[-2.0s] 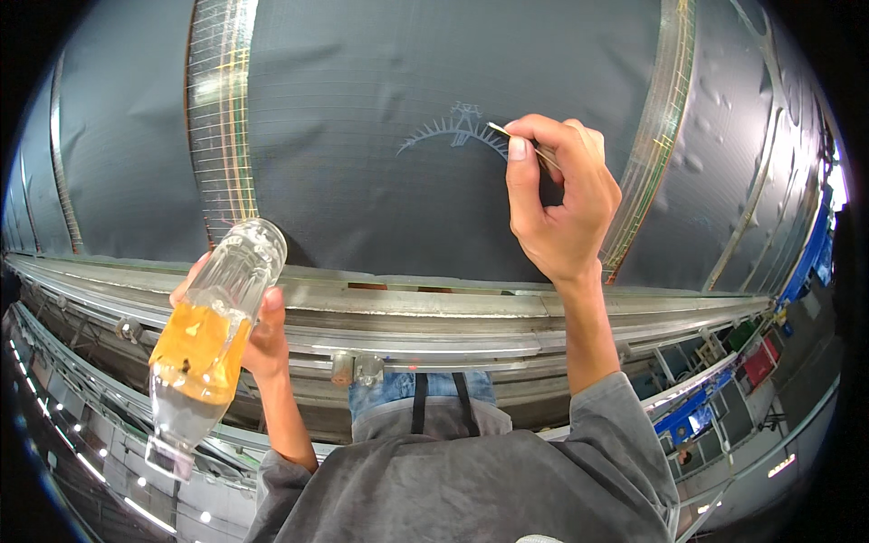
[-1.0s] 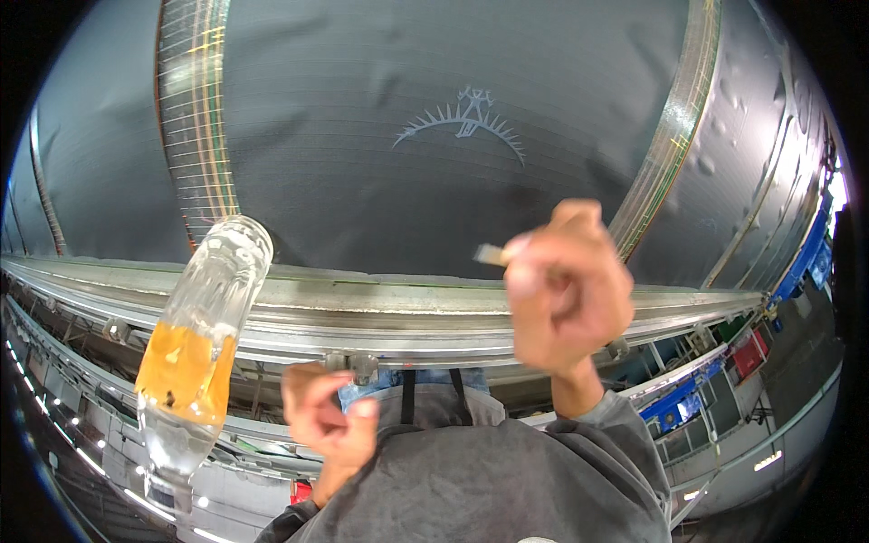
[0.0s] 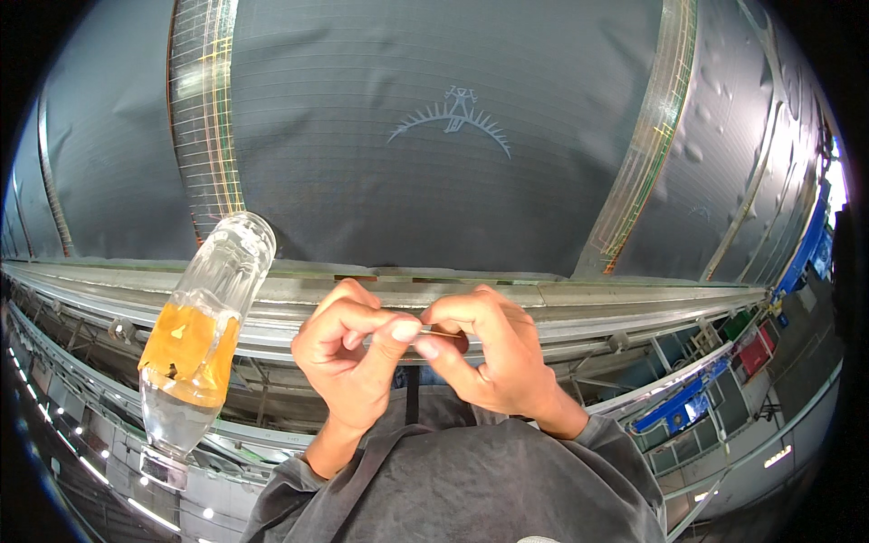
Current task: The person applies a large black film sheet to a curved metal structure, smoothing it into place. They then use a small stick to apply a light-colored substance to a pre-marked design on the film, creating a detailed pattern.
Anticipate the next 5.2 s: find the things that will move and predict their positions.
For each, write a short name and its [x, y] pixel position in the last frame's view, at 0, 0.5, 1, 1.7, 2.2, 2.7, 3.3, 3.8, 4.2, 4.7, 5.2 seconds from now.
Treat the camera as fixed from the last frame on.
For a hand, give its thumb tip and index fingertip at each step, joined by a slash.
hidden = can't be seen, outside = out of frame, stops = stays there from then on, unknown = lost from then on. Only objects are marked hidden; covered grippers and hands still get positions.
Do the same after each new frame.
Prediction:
thin wooden stick: [434, 333] [525, 164] [511, 121] [508, 121] [505, 121] [504, 121] [502, 121] [502, 122] [502, 120] [508, 122] [615, 93]
left hand: [423, 322]/[405, 323] [353, 381]/[307, 339] [219, 331]/[198, 320] [217, 335]/[195, 322] [214, 334]/[193, 321] [212, 335]/[192, 321] [214, 335]/[192, 319] [211, 335]/[189, 320] [214, 336]/[192, 321] [212, 335]/[189, 322] [216, 334]/[196, 322]
right hand: [419, 338]/[430, 331] [532, 169]/[536, 158] [511, 120]/[500, 106] stops

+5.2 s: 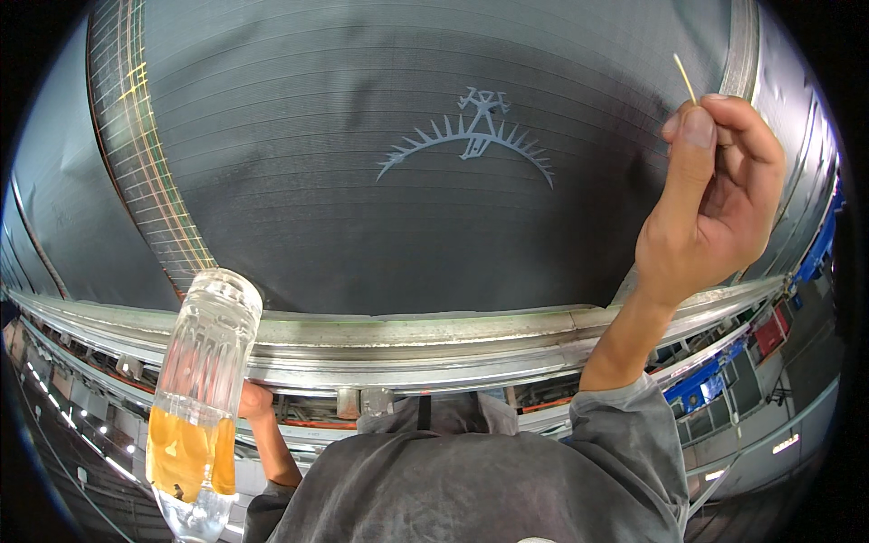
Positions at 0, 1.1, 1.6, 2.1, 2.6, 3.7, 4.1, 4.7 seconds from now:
thin wooden stick: [697, 109] [646, 138] [561, 169] [550, 163] [544, 162] [542, 157] [551, 162] [552, 160]
right hand: [704, 115]/[714, 87] [632, 123]/[635, 111] [549, 140]/[547, 122] [539, 133]/[536, 118] [537, 135]/[536, 120] [535, 136]/[532, 123] [544, 141]/[539, 123] [540, 134]/[533, 108]

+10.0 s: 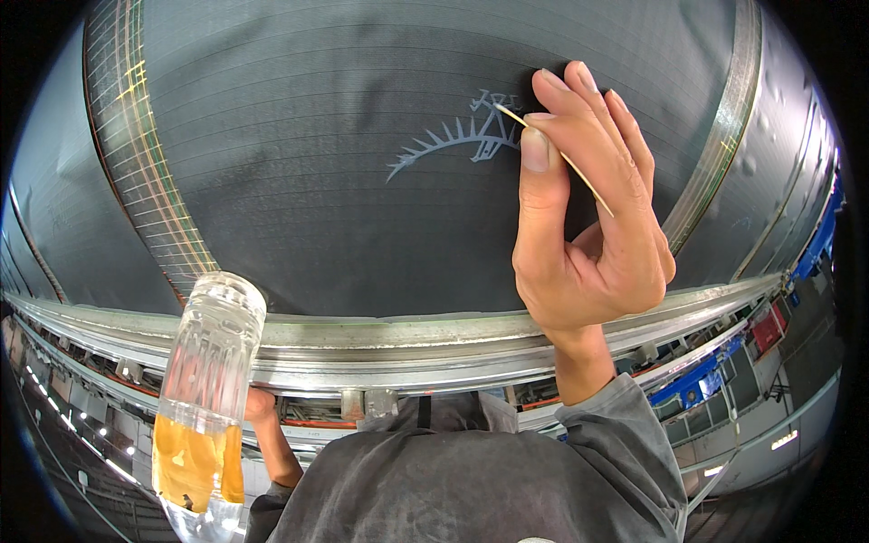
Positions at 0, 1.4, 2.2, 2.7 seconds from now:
thin wooden stick: [559, 153] [563, 256] [427, 409] [436, 381]
left hand: [227, 368]/[208, 361] [224, 364]/[215, 356] [404, 410]/[386, 407] [360, 429]/[322, 401]
right hand: [543, 129]/[542, 106] [551, 229]/[557, 216] [408, 415]/[407, 415] [421, 374]/[420, 371]

